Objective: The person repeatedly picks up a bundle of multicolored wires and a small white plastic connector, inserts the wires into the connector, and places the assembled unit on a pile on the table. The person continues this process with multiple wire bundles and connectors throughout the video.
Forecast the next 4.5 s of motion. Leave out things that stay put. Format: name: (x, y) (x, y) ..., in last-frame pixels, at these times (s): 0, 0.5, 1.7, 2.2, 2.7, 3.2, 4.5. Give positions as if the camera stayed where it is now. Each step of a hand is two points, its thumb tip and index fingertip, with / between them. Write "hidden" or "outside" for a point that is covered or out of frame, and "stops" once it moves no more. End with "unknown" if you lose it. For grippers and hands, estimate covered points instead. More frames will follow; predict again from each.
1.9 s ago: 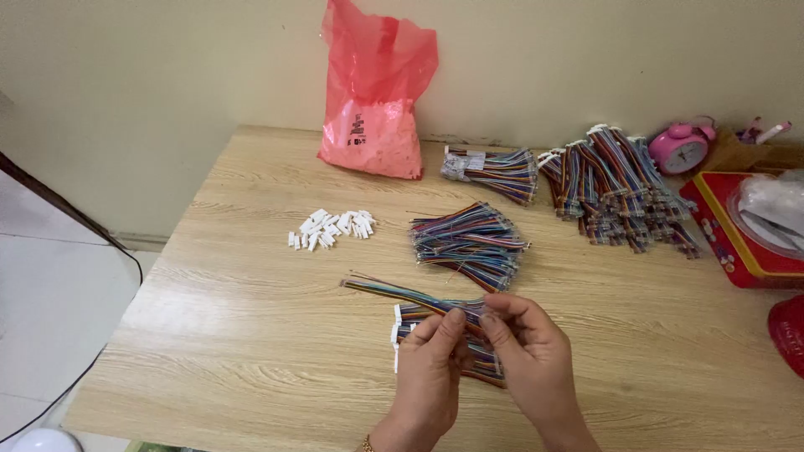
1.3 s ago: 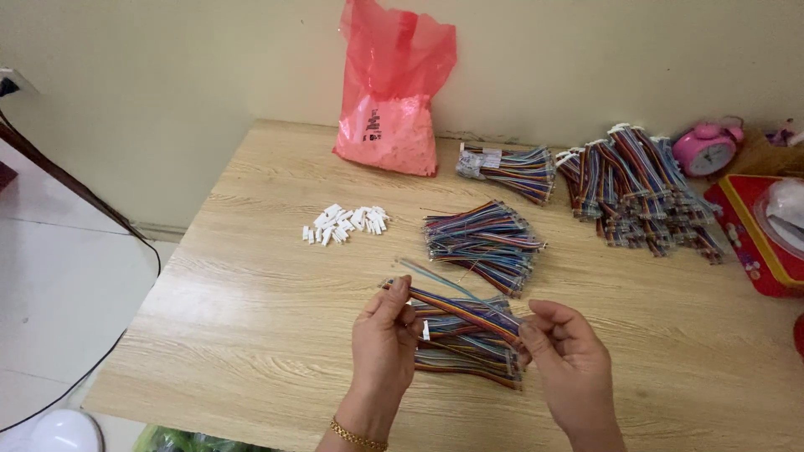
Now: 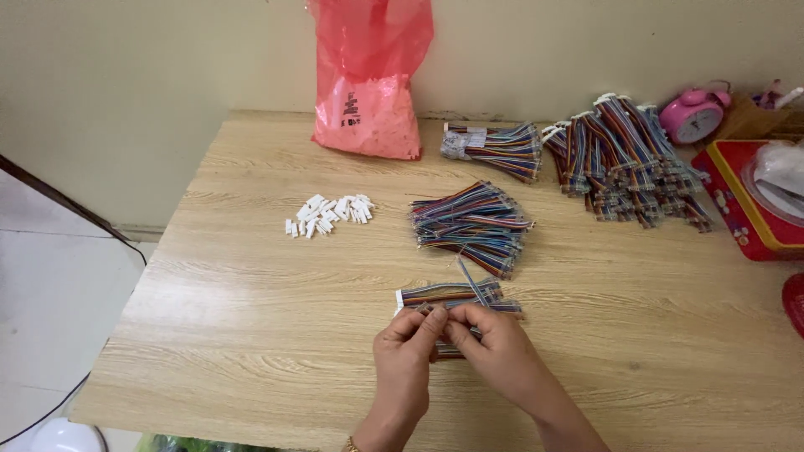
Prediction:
multicolored wire bundle: (470, 329) (453, 332) (451, 333) (447, 327) (463, 312) (462, 315) (475, 348)
small white plastic connector: hidden hidden hidden hidden (281, 230) hidden (451, 359)
left hand: (438, 315)/(440, 328) (431, 317)/(443, 316) (433, 311)/(445, 320) (427, 310)/(437, 319) (280, 239)/(276, 214) (284, 246)/(267, 246) (447, 362)/(454, 357)
right hand: (447, 324)/(437, 323) (450, 338)/(442, 336) (451, 324)/(446, 334) (448, 326)/(445, 331) (452, 313)/(449, 318) (446, 310)/(442, 319) (454, 345)/(454, 360)

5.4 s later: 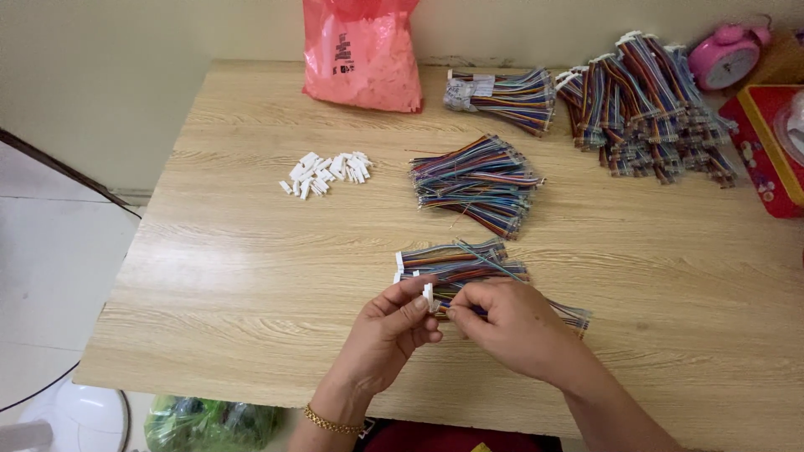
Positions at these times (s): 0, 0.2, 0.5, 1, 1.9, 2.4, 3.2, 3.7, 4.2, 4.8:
left hand: (422, 300)/(434, 281) (422, 300)/(433, 282) (422, 301)/(433, 283) (422, 301)/(431, 282) (422, 303)/(432, 284) (428, 305)/(436, 286) (428, 306)/(431, 290) (428, 306)/(434, 289) (426, 304)/(438, 306) (428, 304)/(440, 309)

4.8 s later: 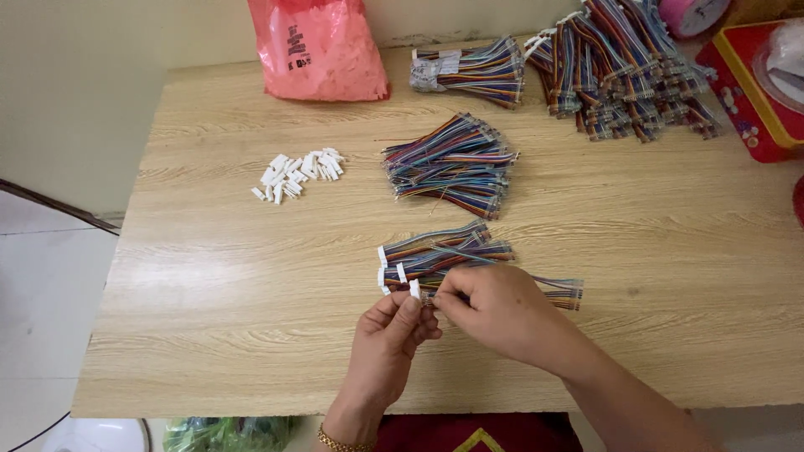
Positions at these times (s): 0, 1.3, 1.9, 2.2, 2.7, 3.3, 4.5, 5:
left hand: (411, 299)/(425, 303) (412, 301)/(426, 302) (415, 299)/(427, 295) (423, 302)/(434, 295) (428, 308)/(438, 302) (420, 292)/(428, 290) (407, 285)/(416, 279) (411, 292)/(418, 286)
right hand: (437, 301)/(449, 305) (439, 301)/(450, 308) (439, 298)/(452, 302) (438, 302)/(455, 308) (448, 300)/(453, 306) (436, 303)/(444, 305) (430, 299)/(440, 302) (433, 297)/(433, 300)

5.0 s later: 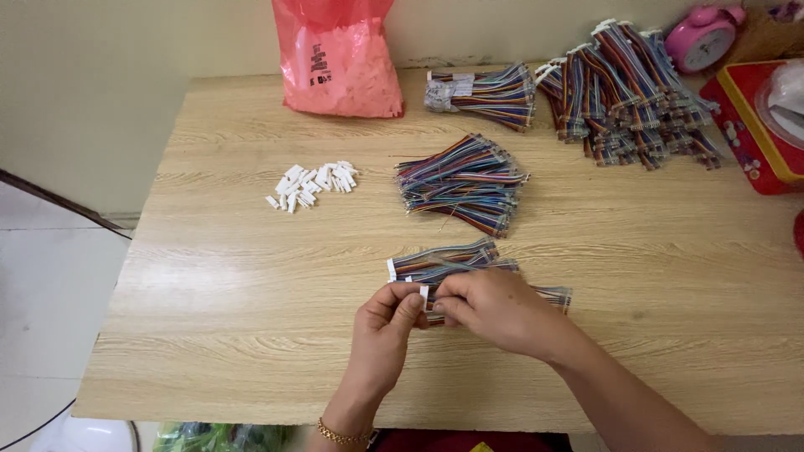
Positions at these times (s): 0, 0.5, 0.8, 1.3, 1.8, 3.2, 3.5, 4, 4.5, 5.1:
multicolored wire bundle: (499, 300) (493, 303) (437, 285) (434, 281) (439, 271) (454, 286) (455, 277) (465, 291) (474, 295) (471, 297)
small white plastic connector: (423, 296) (418, 294) (367, 284) (363, 281) hidden hidden (382, 264) hidden hidden hidden
left hand: (418, 298)/(424, 293) (412, 297)/(419, 290) (362, 286)/(370, 278) (355, 280)/(356, 265) (439, 280)/(429, 270) (392, 261)/(395, 276) (405, 266)/(411, 275) (425, 276)/(437, 281) (419, 279)/(432, 289) (419, 282)/(430, 287)
right hand: (440, 303)/(439, 306) (432, 304)/(440, 312) (478, 262)/(475, 244) (476, 274)/(482, 283) (472, 273)/(474, 283) (512, 285)/(513, 297) (503, 272)/(505, 275) (444, 280)/(447, 287) (450, 287)/(459, 297) (444, 288)/(452, 293)

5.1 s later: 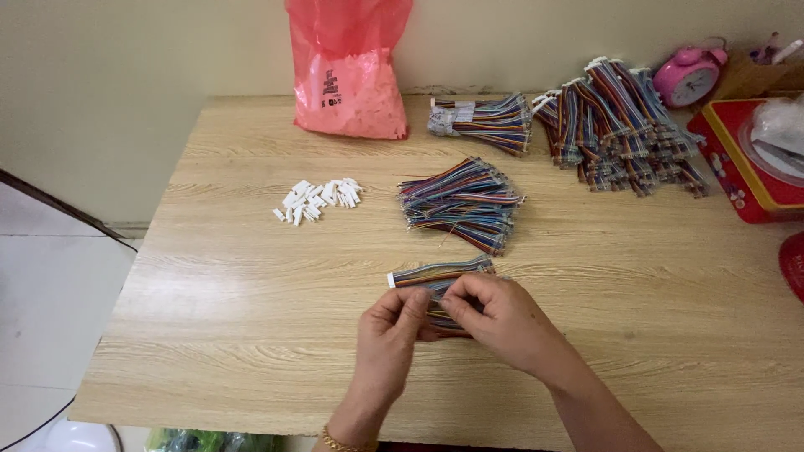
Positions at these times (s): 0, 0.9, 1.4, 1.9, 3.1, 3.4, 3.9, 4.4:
multicolored wire bundle: (471, 311) (474, 324) (476, 327) (488, 334) (481, 328) (482, 327) (485, 330) (496, 332)
left hand: (420, 295)/(431, 301) (413, 307)/(426, 314) (413, 308)/(426, 315) (416, 308)/(427, 318) (413, 307)/(425, 317) (418, 310)/(430, 311) stops
right hand: (445, 302)/(453, 308) (446, 315)/(462, 320) (444, 319)/(461, 324) (447, 322)/(457, 320) (444, 314)/(460, 317) (445, 314)/(458, 318) stops

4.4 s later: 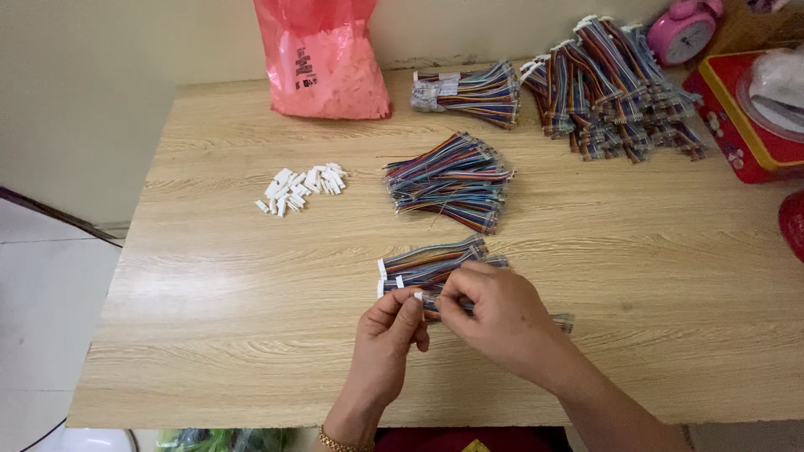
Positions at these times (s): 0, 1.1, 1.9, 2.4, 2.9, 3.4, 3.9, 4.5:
multicolored wire bundle: (492, 314) (502, 312) (486, 297) (449, 277) stops
small white plastic connector: (418, 299) (426, 303) (415, 286) (389, 287) stops
multicolored wire bundle: hidden hidden hidden (423, 156) (423, 156) (423, 160) (428, 161) (512, 44)
left hand: (414, 300)/(427, 299) (423, 305)/(432, 308) (413, 290)/(420, 292) (388, 292)/(378, 276) (395, 304)/(392, 292) (396, 306)/(399, 294) (405, 320)/(405, 307) (416, 322)/(415, 307)
right hand: (438, 307)/(452, 306) (443, 309)/(455, 307) (427, 287)/(441, 285) (475, 128)/(474, 125) (438, 150)/(454, 134) (458, 160)/(462, 153) (468, 172)/(468, 157) (498, 72)/(499, 58)

